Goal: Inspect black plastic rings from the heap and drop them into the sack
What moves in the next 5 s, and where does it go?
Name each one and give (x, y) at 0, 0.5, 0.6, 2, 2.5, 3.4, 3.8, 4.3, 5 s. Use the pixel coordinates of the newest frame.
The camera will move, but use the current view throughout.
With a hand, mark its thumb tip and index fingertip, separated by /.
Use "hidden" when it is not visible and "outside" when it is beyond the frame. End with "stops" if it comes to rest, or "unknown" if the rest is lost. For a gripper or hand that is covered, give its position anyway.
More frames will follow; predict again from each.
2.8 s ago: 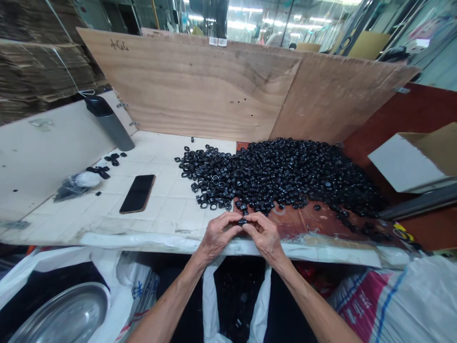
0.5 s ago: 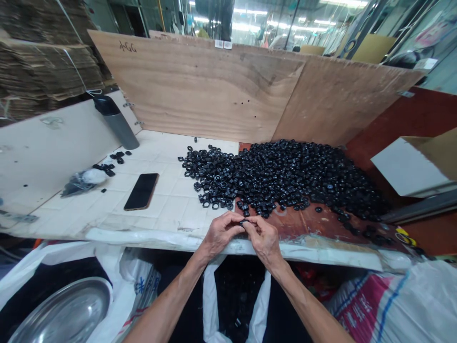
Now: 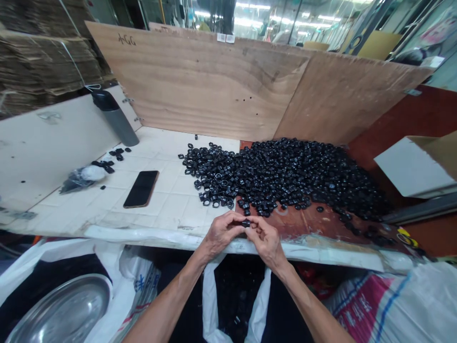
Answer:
black plastic ring: (246, 224) (244, 222) (243, 223) (245, 223) (246, 229) (243, 245) (243, 251) hidden hidden
black plastic ring: hidden hidden hidden hidden hidden hidden hidden (247, 211) (255, 217)
left hand: (246, 228)/(248, 221) (245, 227)/(247, 221) (244, 226)/(246, 220) (246, 228)/(246, 224) (247, 232)/(251, 229) (243, 249)/(245, 243) (237, 257)/(247, 249) (239, 211)/(248, 207) (237, 221)/(239, 214)
right hand: (248, 226)/(245, 220) (250, 225)/(245, 223) (249, 222)/(245, 227) (249, 226)/(247, 228) (249, 226)/(252, 237) (245, 243)/(248, 251) (244, 249)/(248, 255) (248, 214)/(246, 208) (254, 218)/(255, 215)

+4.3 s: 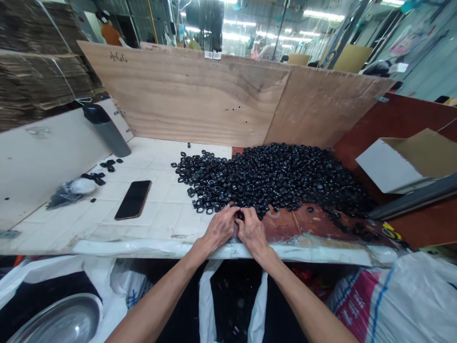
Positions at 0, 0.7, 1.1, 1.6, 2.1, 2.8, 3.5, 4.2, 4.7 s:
black plastic ring: hidden (235, 224) (232, 218) (237, 224) (237, 224) (237, 223) (237, 224) (236, 225) (236, 233)
black plastic ring: (240, 215) (248, 220) (246, 218) (240, 223) hidden hidden hidden hidden hidden
left hand: (233, 215)/(241, 211) (231, 226)/(232, 218) (236, 222)/(235, 218) (238, 227)/(239, 221) (237, 228)/(238, 222) (236, 227)/(239, 222) (237, 227)/(238, 222) (237, 228)/(239, 223) (235, 237)/(240, 234)
right hand: (241, 218)/(239, 212) (247, 221)/(249, 218) (246, 222)/(247, 218) (242, 225)/(242, 217) (243, 226)/(239, 230) (240, 224)/(239, 228) (241, 227)/(239, 229) (243, 227)/(239, 226) (241, 230)/(242, 236)

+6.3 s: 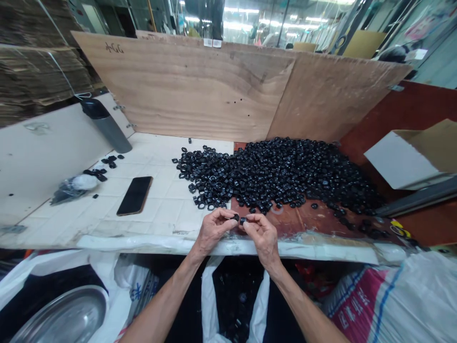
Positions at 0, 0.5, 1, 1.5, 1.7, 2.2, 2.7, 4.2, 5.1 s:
black plastic ring: (236, 218) (239, 221) (238, 223) (240, 222) (239, 220) (238, 222) (240, 230) hidden hidden
left hand: (236, 221)/(233, 219) (240, 226)/(239, 217) (241, 227)/(242, 222) (240, 225)/(242, 220) (239, 224)/(241, 219) (239, 224)/(241, 219) (240, 234)/(242, 230) (239, 232)/(243, 226) (237, 229)/(240, 223)
right hand: (246, 222)/(248, 218) (244, 223)/(243, 218) (244, 220)/(243, 226) (247, 220)/(242, 220) (245, 225)/(240, 222) (243, 229)/(242, 230) (241, 233)/(243, 233) (247, 230)/(244, 226) (241, 227)/(240, 225)

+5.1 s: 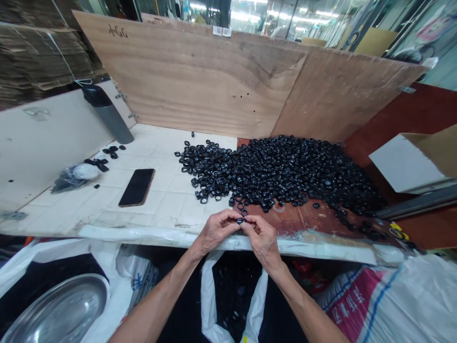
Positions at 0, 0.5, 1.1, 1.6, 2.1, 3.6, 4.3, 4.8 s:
black plastic ring: (241, 221) (239, 221) (238, 218) (237, 219) (237, 218) (244, 239) (244, 242) (237, 244)
left hand: (241, 225)/(243, 219) (240, 226)/(242, 220) (239, 224)/(238, 215) (238, 223)/(238, 216) (238, 223)/(240, 217) (238, 242)/(247, 237) (240, 246)/(243, 241) (236, 249)/(244, 243)
right hand: (244, 223)/(243, 222) (242, 219)/(244, 227) (240, 221)/(240, 211) (242, 215)/(242, 209) (244, 218)/(242, 226) (247, 230)/(246, 240) (247, 241)/(246, 245) (243, 241)/(244, 251)

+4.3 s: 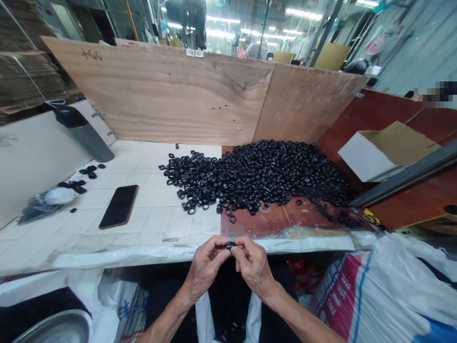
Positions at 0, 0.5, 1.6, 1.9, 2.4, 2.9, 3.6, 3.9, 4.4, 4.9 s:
black plastic ring: (230, 246) (223, 249) (234, 254) hidden hidden hidden hidden hidden hidden hidden
black plastic ring: hidden hidden hidden hidden (230, 219) (231, 217) (232, 220) (233, 222) (231, 221) (232, 231)
left hand: (226, 251)/(229, 245) (222, 254)/(229, 247) (228, 265)/(236, 260) (227, 234)/(225, 238) (230, 223)/(232, 219) (230, 221)/(231, 213) (232, 224)/(233, 218) (232, 225)/(234, 219) (232, 225)/(231, 219) (232, 235)/(233, 228)
right hand: (232, 244)/(232, 249) (228, 245)/(231, 256) (234, 257)/(233, 264) (254, 224)/(256, 224) (243, 218)/(243, 215) (237, 222)/(238, 215) (236, 221)/(236, 225) (237, 224)/(236, 216) (235, 227)/(235, 228) (237, 229)/(236, 237)

